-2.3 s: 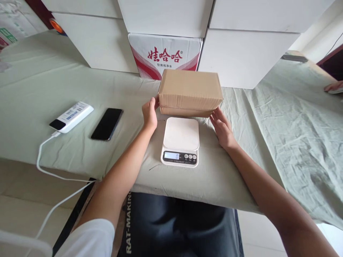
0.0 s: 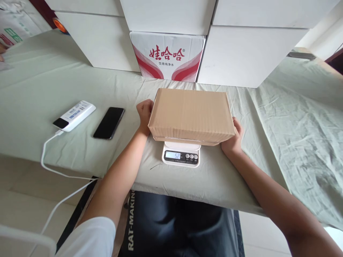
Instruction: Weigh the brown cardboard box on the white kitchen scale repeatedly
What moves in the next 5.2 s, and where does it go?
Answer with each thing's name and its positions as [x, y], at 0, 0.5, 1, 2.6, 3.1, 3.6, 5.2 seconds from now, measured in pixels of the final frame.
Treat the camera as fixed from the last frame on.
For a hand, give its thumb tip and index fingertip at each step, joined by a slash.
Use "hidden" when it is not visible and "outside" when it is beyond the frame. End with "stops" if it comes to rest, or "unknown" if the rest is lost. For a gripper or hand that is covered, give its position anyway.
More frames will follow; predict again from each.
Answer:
brown cardboard box: [191, 116] [191, 117] [193, 110] [191, 97] stops
left hand: [151, 104]/[147, 114] [154, 101]/[147, 113] [147, 88]/[154, 104] [153, 92]/[165, 96] [154, 92]/[166, 93] stops
right hand: [224, 120]/[228, 130] [227, 122]/[228, 133] [231, 131]/[224, 125] [218, 115]/[212, 104] [231, 111]/[211, 104] [230, 111]/[211, 104] [227, 112]/[211, 104]

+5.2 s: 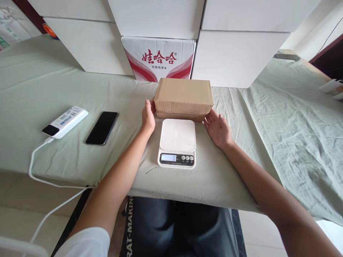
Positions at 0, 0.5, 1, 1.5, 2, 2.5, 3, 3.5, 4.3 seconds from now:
brown cardboard box: [183, 99] [183, 99] [183, 98] [185, 95] [188, 111] [187, 118] stops
left hand: [145, 93]/[160, 93] [146, 93]/[159, 94] [146, 94]/[160, 96] [147, 98]/[158, 100] [144, 96]/[142, 110] [148, 104]/[144, 115] [129, 94]/[132, 111] [141, 102]/[139, 112] [146, 102]/[141, 114]
right hand: [220, 111]/[204, 104] [219, 112]/[204, 104] [219, 113]/[204, 104] [219, 115]/[206, 106] [228, 121]/[225, 124] [225, 123]/[225, 129] unknown

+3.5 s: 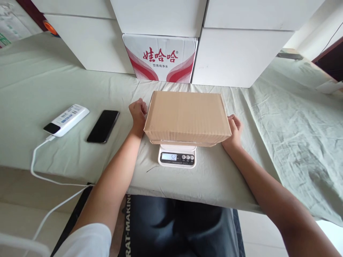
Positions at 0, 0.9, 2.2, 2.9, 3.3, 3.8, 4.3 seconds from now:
brown cardboard box: [187, 118] [187, 118] [186, 100] [188, 97] [188, 97] [187, 97] [192, 89]
left hand: [142, 101]/[140, 112] [146, 102]/[142, 113] [140, 90]/[148, 101] [151, 96]/[161, 100] [153, 97]/[161, 103] [154, 98]/[165, 99] [153, 97]/[167, 94]

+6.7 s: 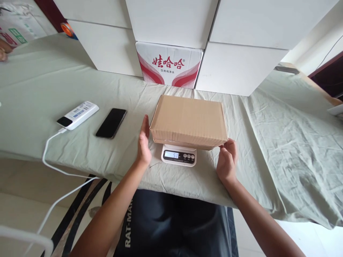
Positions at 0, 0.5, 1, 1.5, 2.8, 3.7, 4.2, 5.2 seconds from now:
brown cardboard box: [189, 122] [189, 122] [189, 122] [192, 122] [187, 101] stops
left hand: [139, 135]/[147, 116] [137, 136]/[153, 124] [136, 136]/[152, 125] [142, 136]/[157, 131] [157, 105]/[168, 104] [156, 104]/[169, 101] [153, 101]/[168, 99] [151, 100]/[168, 99]
right hand: [222, 147]/[220, 142] [219, 150]/[218, 138] [219, 150]/[217, 138] [218, 151]/[217, 137] [203, 117]/[203, 107] stops

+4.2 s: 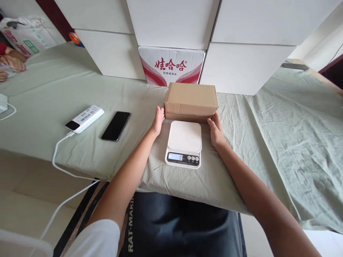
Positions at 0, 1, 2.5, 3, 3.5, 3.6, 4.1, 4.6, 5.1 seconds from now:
brown cardboard box: [191, 102] [191, 102] [198, 120] [197, 122] [196, 121] [196, 121] [196, 121] [198, 117] [199, 113]
white digital kitchen scale: [184, 146] [184, 146] [184, 146] [184, 146] [184, 146] [184, 146] [184, 153] [186, 147] [187, 143]
left hand: [156, 103]/[171, 101] [154, 102]/[170, 100] [151, 111]/[161, 115] [153, 114]/[160, 121] [153, 147]/[150, 151] [168, 167]/[162, 155] [171, 163]/[167, 149] [173, 157]/[170, 143] [175, 152]/[172, 140]
right hand: [207, 119]/[207, 107] [207, 119]/[207, 108] [231, 141]/[224, 128] [228, 142]/[227, 138] [213, 167]/[214, 165] [204, 172]/[206, 165] [196, 165]/[200, 160] [197, 159]/[201, 155] [198, 156]/[201, 152]

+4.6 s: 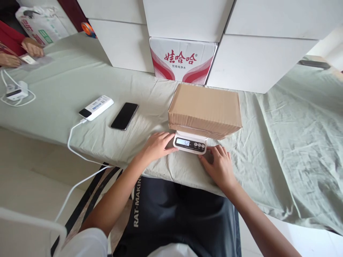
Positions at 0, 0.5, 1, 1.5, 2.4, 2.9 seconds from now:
brown cardboard box: [205, 111] [207, 107] [207, 102] stops
white digital kitchen scale: [191, 140] [192, 136] [195, 130] [198, 124] stops
left hand: [178, 149]/[175, 136] [179, 144]/[177, 133] [183, 139]/[177, 132] [156, 97]/[166, 101] [169, 103]/[179, 100] [173, 104]/[177, 102]
right hand: [201, 153]/[205, 150] [201, 149]/[205, 147] [205, 143]/[208, 142] [247, 118]/[236, 114] [235, 118]/[223, 109] [235, 118]/[228, 116]

